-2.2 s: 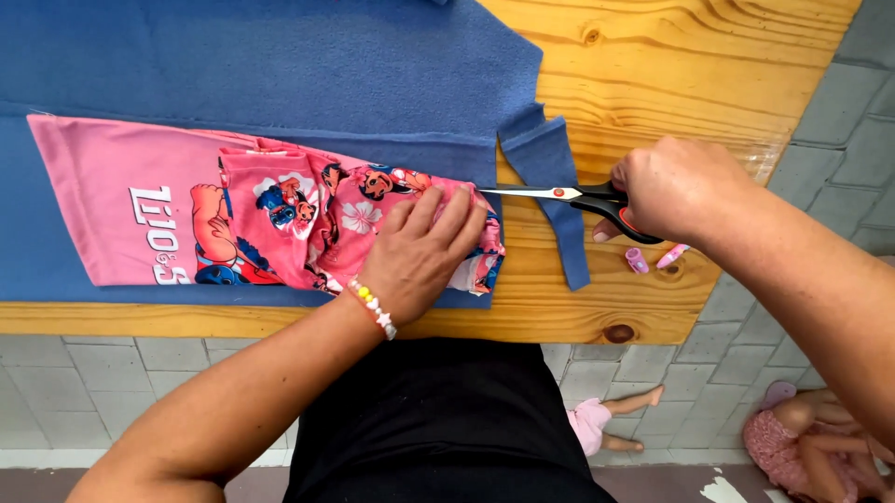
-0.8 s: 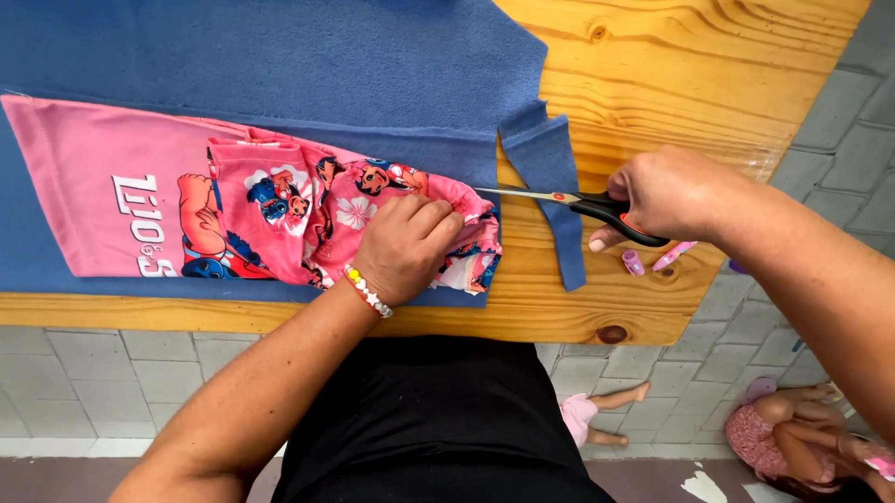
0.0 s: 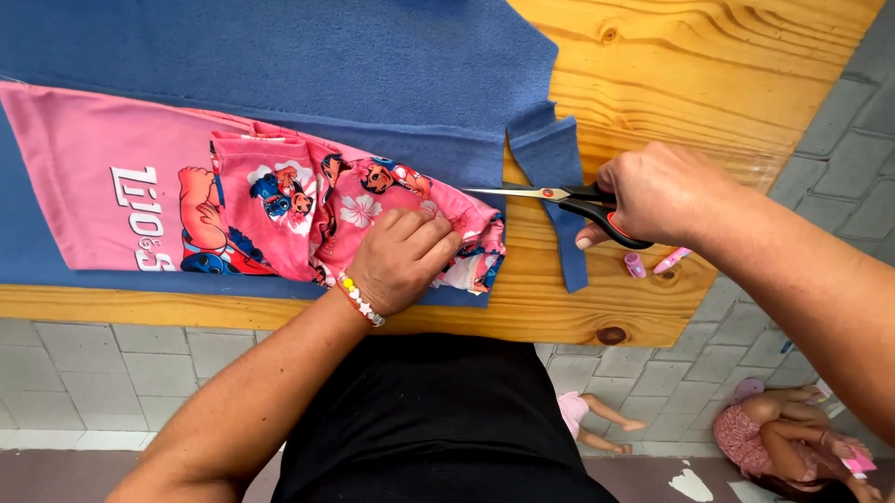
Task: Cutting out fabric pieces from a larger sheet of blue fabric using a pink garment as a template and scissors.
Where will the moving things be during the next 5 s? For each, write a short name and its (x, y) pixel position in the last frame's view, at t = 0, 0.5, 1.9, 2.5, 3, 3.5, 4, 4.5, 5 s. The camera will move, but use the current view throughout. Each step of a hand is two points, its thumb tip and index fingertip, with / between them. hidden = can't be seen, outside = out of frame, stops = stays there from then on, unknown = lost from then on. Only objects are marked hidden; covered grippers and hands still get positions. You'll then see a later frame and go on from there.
black and red scissors: (558, 196) (560, 194) (549, 197) (543, 195) (536, 197) (523, 198) (512, 205) (501, 201) (494, 200)
left hand: (448, 237)/(458, 238) (448, 238)/(462, 231) (455, 246)/(460, 231) (457, 245)/(461, 231) (457, 248)/(461, 234) (457, 247)/(462, 235) (458, 248)/(462, 235) (457, 250)/(463, 236) (378, 194)/(391, 165)
right hand: (575, 245)/(626, 218) (578, 245)/(625, 215) (568, 247)/(615, 223) (569, 246)/(612, 229) (547, 253)/(600, 230) (541, 246)/(592, 227) (522, 254)/(571, 236) (510, 261)/(561, 243) (509, 250)/(554, 236)

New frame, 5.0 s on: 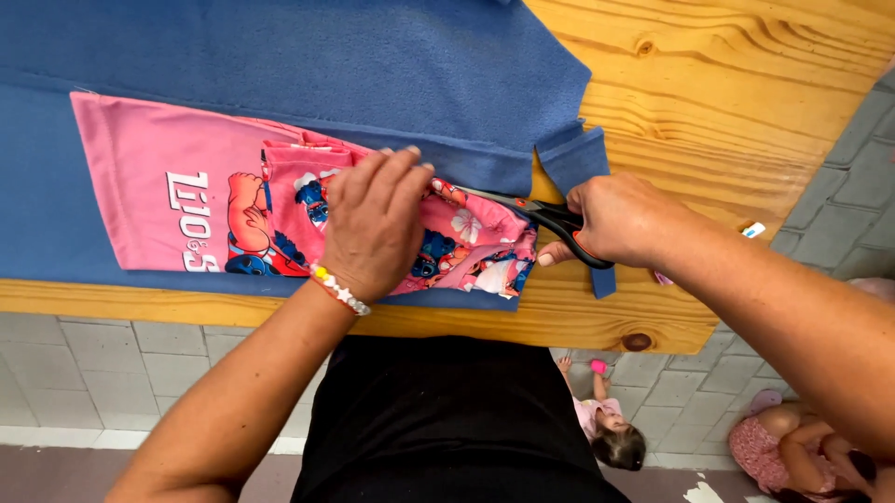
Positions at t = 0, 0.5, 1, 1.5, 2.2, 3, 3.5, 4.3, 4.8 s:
black and red scissors: (529, 207) (527, 205) (515, 204) (504, 204) (489, 198) (467, 203) (459, 203) (433, 199) (428, 195)
left hand: (418, 199)/(432, 172) (398, 204)/(402, 201) (393, 214)/(406, 197) (393, 213)/(406, 202) (392, 214)/(405, 204) (392, 213)/(403, 205) (390, 213)/(402, 207) (389, 213)/(400, 213) (389, 214)/(399, 214)
right hand: (543, 256)/(588, 243) (576, 232)/(592, 240) (566, 235)/(582, 243) (531, 243)/(572, 241) (529, 235)/(561, 240) (488, 248)/(528, 252) (494, 249)/(517, 261) (465, 245)/(483, 263) (461, 240)/(472, 259)

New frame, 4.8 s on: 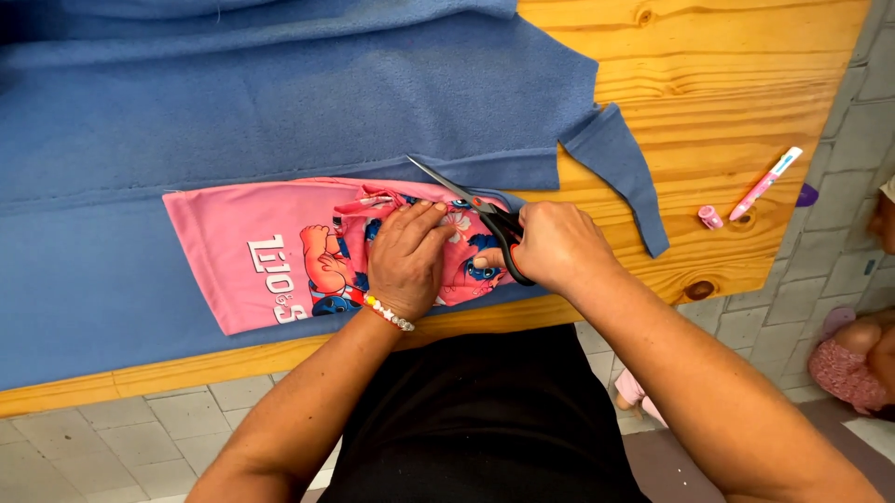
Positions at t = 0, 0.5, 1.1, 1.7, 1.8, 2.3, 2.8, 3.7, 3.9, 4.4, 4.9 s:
black and red scissors: (480, 207) (479, 208) (466, 197) (461, 194) (461, 192) (463, 192) (458, 188) (453, 187) (454, 186) (454, 184) (477, 202)
right hand: (520, 239)/(534, 253) (509, 238)/(528, 251) (499, 233)/(521, 245) (493, 229)/(512, 238) (495, 227)/(512, 236) (496, 225)/(511, 233) (492, 225)/(505, 229) (490, 226)/(499, 225) (493, 226)/(501, 225) (494, 227)/(504, 226) (489, 259)/(528, 240)

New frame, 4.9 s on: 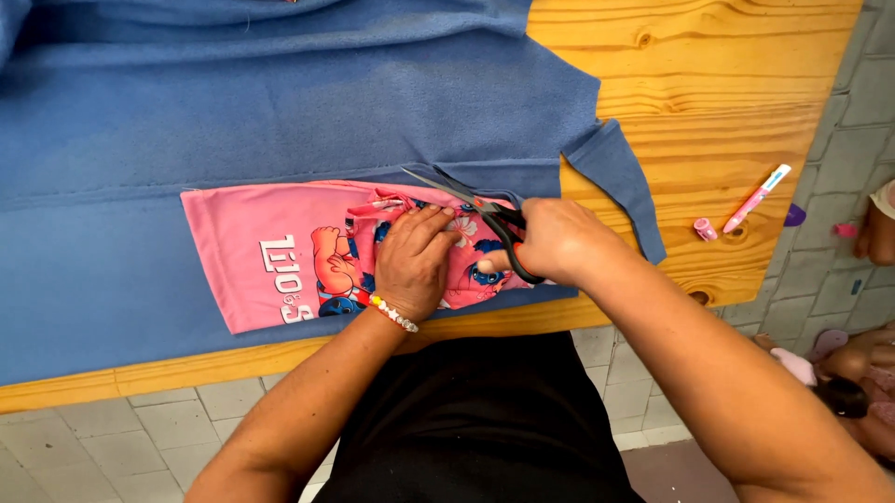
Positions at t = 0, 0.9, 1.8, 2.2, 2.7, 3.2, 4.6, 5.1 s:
black and red scissors: (482, 207) (638, 209) (618, 193) (573, 235) (607, 238) (695, 273) (819, 64) (535, 144)
pink Lilo & Stitch garment: (364, 247) (383, 246) (380, 248) (398, 259) (417, 264) (432, 265) (762, 122) (752, 93)
left hand: (450, 236)/(457, 236) (375, 242)/(327, 221) (416, 239)/(393, 250) (504, 314)/(492, 307) (468, 310)/(443, 243) (406, 204)/(401, 209) (476, 227)/(453, 188) (496, 228)/(453, 165)
right hand: (494, 262)/(531, 244) (609, 257)/(624, 257) (583, 246)/(600, 239) (540, 287)/(528, 279) (568, 320)/(557, 294) (661, 361)/(646, 332) (763, 134)/(801, 127) (532, 214)/(534, 187)

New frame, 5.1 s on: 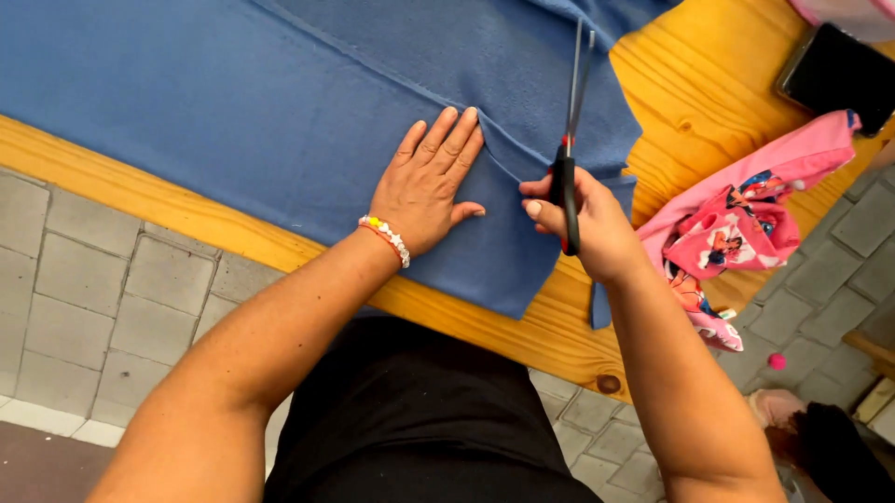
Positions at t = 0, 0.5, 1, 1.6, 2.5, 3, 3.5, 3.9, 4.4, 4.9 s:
black and red scissors: (566, 147) (578, 126) (555, 138) (564, 204) (526, 167) (523, 162) (526, 164) (513, 160) (505, 159) (496, 155)
left hand: (485, 212)/(483, 129) (471, 218)/(482, 132) (432, 206)/(449, 113) (433, 231)/(464, 158) (427, 227)/(463, 160) (428, 237)/(465, 159) (427, 239)/(464, 158) (393, 233)/(424, 138) (398, 227)/(424, 135) (398, 225)/(424, 134)
right hand: (531, 207)/(542, 189) (531, 177)/(547, 167) (513, 186)/(538, 170) (578, 250)/(611, 244) (537, 214)/(579, 197) (531, 208)/(581, 189) (535, 207)/(588, 186) (517, 208)/(574, 182) (509, 207)/(566, 181) (499, 199)/(556, 178)

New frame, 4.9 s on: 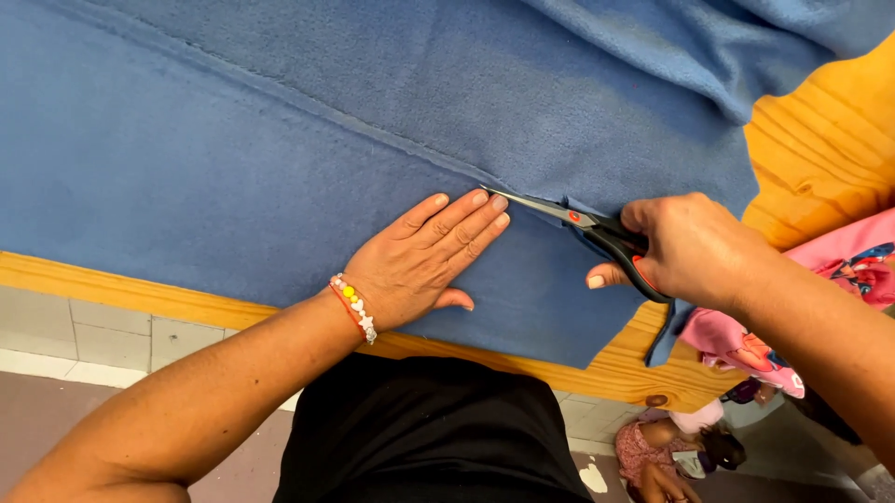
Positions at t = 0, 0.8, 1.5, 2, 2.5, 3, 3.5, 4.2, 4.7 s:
black and red scissors: (580, 221) (560, 208) (539, 207) (529, 203) (514, 193) (497, 185) (478, 178) (461, 167) (460, 177)
left hand: (473, 306)/(506, 221) (470, 303)/(509, 226) (418, 305)/(456, 215) (384, 282)/(410, 183) (382, 279)/(409, 187) (382, 277)/(409, 187) (380, 276)/(407, 187) (357, 288)/(393, 193) (233, 250)/(267, 135)
right hand: (586, 281)/(652, 255) (566, 266)/(631, 247) (540, 275)/(614, 248) (531, 266)/(602, 245) (516, 257)/(591, 236) (499, 252)/(576, 230) (481, 247)/(561, 224) (464, 247)/(537, 220) (458, 255)/(526, 229)

